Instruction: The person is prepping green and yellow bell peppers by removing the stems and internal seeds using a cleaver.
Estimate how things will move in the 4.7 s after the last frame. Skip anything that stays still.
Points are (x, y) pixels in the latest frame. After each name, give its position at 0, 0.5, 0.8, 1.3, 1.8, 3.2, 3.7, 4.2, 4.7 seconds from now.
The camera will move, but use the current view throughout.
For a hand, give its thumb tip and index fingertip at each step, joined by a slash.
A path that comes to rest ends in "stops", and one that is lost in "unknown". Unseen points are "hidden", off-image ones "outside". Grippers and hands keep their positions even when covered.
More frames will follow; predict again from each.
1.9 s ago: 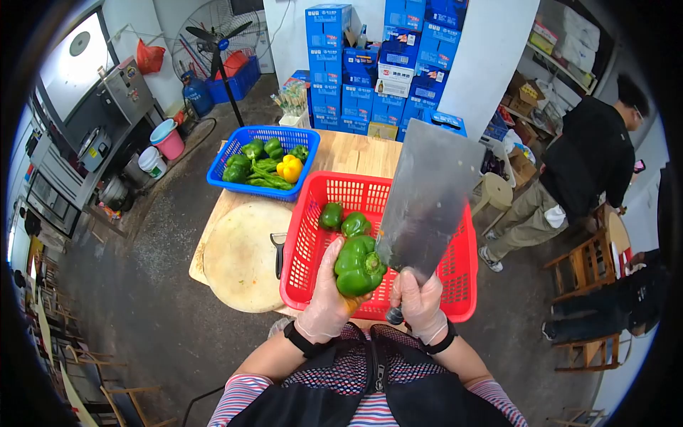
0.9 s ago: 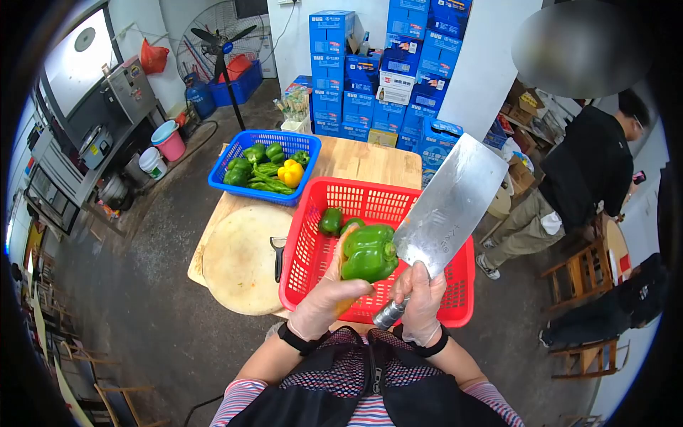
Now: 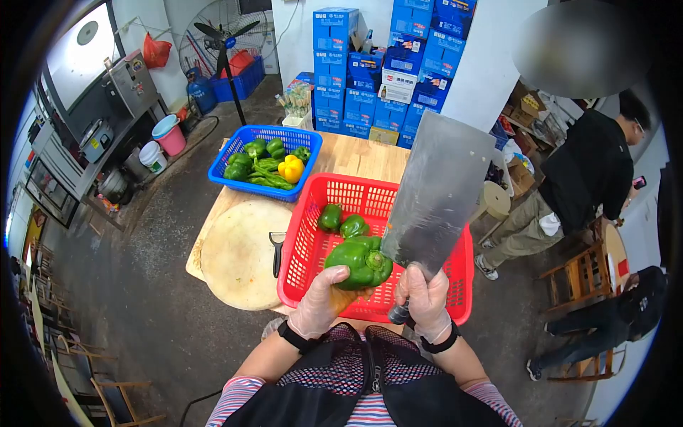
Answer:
steel cleaver: (435, 203) (426, 211) (427, 212) (436, 214) (420, 214) (415, 208) (409, 217) (416, 214) (435, 215)
large green bell pepper: (357, 263) (357, 267) (355, 267) (358, 267) (354, 273) (348, 271) (346, 274) (348, 269) (353, 265)
left hand: (344, 267)/(370, 249) (351, 264)/(370, 256) (349, 267)/(368, 255) (336, 255)/(364, 242) (335, 256)/(364, 250) (318, 251)/(352, 247) (325, 253)/(352, 253) (327, 250)/(356, 248) (332, 256)/(360, 242)
right hand: (412, 266)/(409, 287) (406, 270)/(406, 293) (409, 265)/(405, 290) (411, 268)/(405, 292) (406, 278)/(410, 296) (403, 275)/(404, 296) (397, 282)/(401, 305) (398, 271)/(396, 296) (406, 269)/(399, 292)

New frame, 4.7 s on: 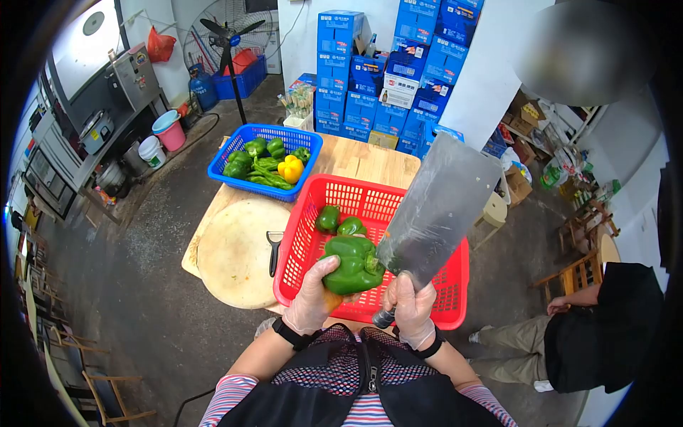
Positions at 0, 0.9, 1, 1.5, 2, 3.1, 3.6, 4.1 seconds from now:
steel cleaver: (434, 218) (420, 220) (421, 221) (418, 223) (418, 222) (419, 217) (410, 225) (412, 209)
large green bell pepper: (352, 265) (351, 271) (350, 272) (347, 271) (346, 274) (346, 270) (345, 282) (346, 272)
left hand: (332, 255)/(360, 243) (329, 255)/(361, 253) (331, 257)/(361, 254) (329, 255)/(359, 255) (329, 248)/(360, 255) (320, 246)/(363, 248) (335, 251)/(369, 268) (323, 258)/(354, 241)
right hand: (405, 270)/(397, 293) (398, 281)/(397, 302) (397, 280)/(397, 301) (393, 278)/(390, 301) (397, 277)/(395, 301) (396, 277)/(397, 301) (394, 282)/(398, 298) (392, 273)/(390, 290)

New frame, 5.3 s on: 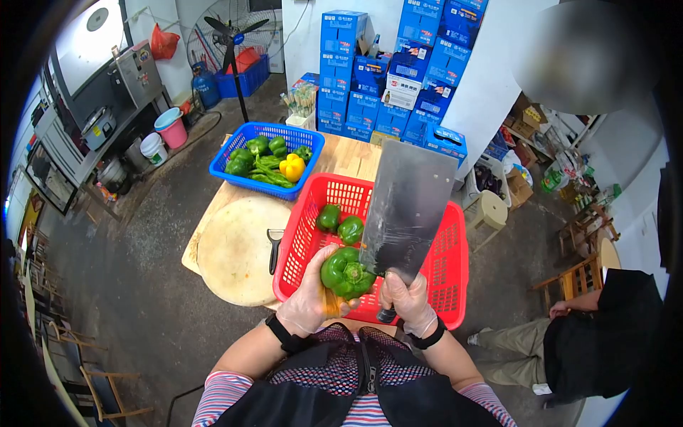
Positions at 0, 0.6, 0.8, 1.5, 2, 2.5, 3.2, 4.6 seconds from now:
steel cleaver: (407, 216) (400, 216) (391, 217) (406, 215) (392, 222) (385, 226) (415, 211) (409, 198)
left hand: (329, 241)/(360, 256) (331, 236)/(360, 247) (331, 236)/(358, 244) (332, 237)/(364, 249) (346, 251)/(373, 268) (332, 239)/(360, 253) (319, 241)/(347, 237) (340, 236)/(368, 250)
right hand: (392, 270)/(392, 291) (388, 263)/(387, 283) (389, 254)/(390, 275) (397, 268)/(398, 286) (387, 275)/(392, 292) (389, 259)/(391, 275) (371, 274)/(389, 245) (375, 277)/(392, 242)

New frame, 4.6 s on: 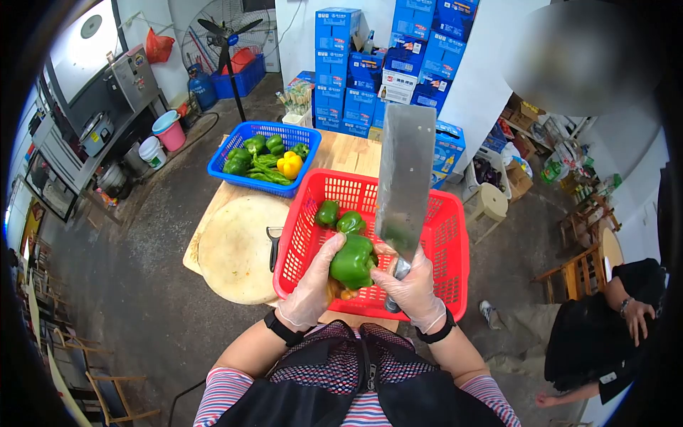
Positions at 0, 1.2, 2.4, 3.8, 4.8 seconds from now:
steel cleaver: (404, 190) (391, 192) (383, 200) (399, 236) (373, 234)
large green bell pepper: (352, 262) (343, 253) (336, 260) (269, 160) (269, 160)
pepper stem with seed core: hidden hidden (373, 258) (389, 280) (263, 341)
left hand: (336, 230)/(365, 243) (340, 241)/(331, 225) (328, 242)/(337, 239) (257, 171)/(250, 173) (264, 335)/(257, 332)
right hand: (372, 270)/(388, 234) (367, 266)/(385, 224) (359, 264)/(385, 217) (396, 269)/(404, 255) (365, 268)/(373, 251)

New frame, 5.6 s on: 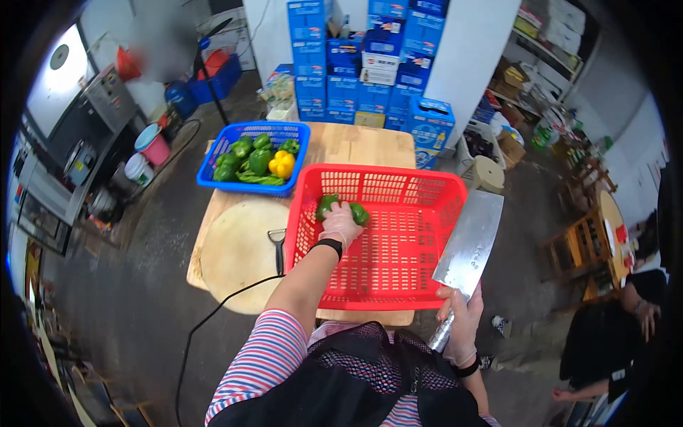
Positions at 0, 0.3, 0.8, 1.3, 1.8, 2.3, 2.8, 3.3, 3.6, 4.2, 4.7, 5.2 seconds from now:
steel cleaver: (467, 251) (477, 262) (466, 244) (446, 188) (424, 186) (437, 189) (437, 193) (427, 183) (443, 180) (444, 171) (443, 167) (438, 175)
green bell pepper: (355, 216) (357, 213) (378, 224) (358, 243) (346, 253) (353, 250) (353, 252) (357, 253) (359, 252) (349, 246) (353, 257) (353, 262)
left hand: (361, 228)/(345, 202) (361, 224)/(348, 193) (371, 204)/(386, 220) (327, 226)/(359, 216) (312, 234)/(343, 227) (320, 239)/(343, 224) (330, 247)/(348, 229) (326, 241)/(350, 226) (330, 244)/(352, 224) (308, 239)/(333, 221) (310, 240)/(355, 230) (316, 240)/(363, 237)
right hand: (456, 286)/(460, 274) (461, 298)/(467, 285) (459, 281)/(461, 268) (448, 267)/(442, 234) (420, 271)/(417, 233) (420, 260)/(412, 256) (415, 262)/(408, 258) (419, 252)/(412, 274) (416, 254)/(408, 276) (425, 252)/(413, 273) (422, 253)/(416, 277) (423, 255)/(418, 284)

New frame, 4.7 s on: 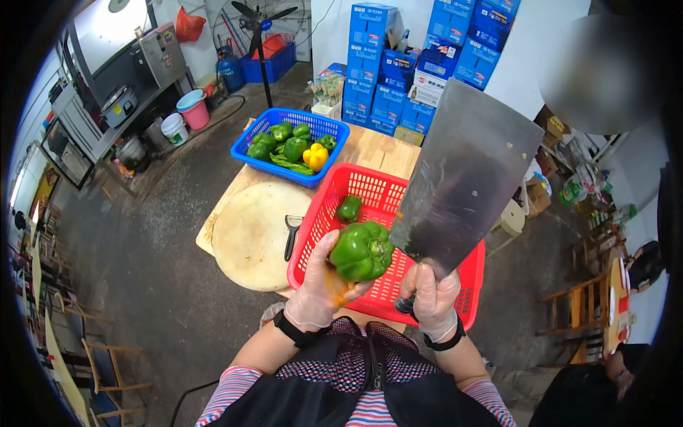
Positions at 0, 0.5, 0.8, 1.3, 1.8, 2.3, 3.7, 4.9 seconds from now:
steel cleaver: (463, 187) (457, 194) (461, 198) (449, 202) (433, 201) (426, 203) (433, 199) (445, 193)
green bell pepper: (361, 252) (360, 257) (360, 257) (359, 261) (356, 257) (357, 266) (360, 253) (354, 247)
left hand: (325, 226)/(369, 229) (330, 228)/(374, 237) (331, 230)/(369, 236) (338, 240)/(364, 239) (337, 240)/(360, 238) (335, 232)/(368, 250) (340, 228)/(365, 232) (332, 235)/(353, 216)
right hand: (425, 262)/(414, 285) (426, 266)/(415, 293) (428, 270)/(416, 295) (417, 269)/(410, 291) (408, 264)/(400, 287) (411, 265)/(408, 290) (412, 260)/(412, 284) (412, 257)/(405, 281)

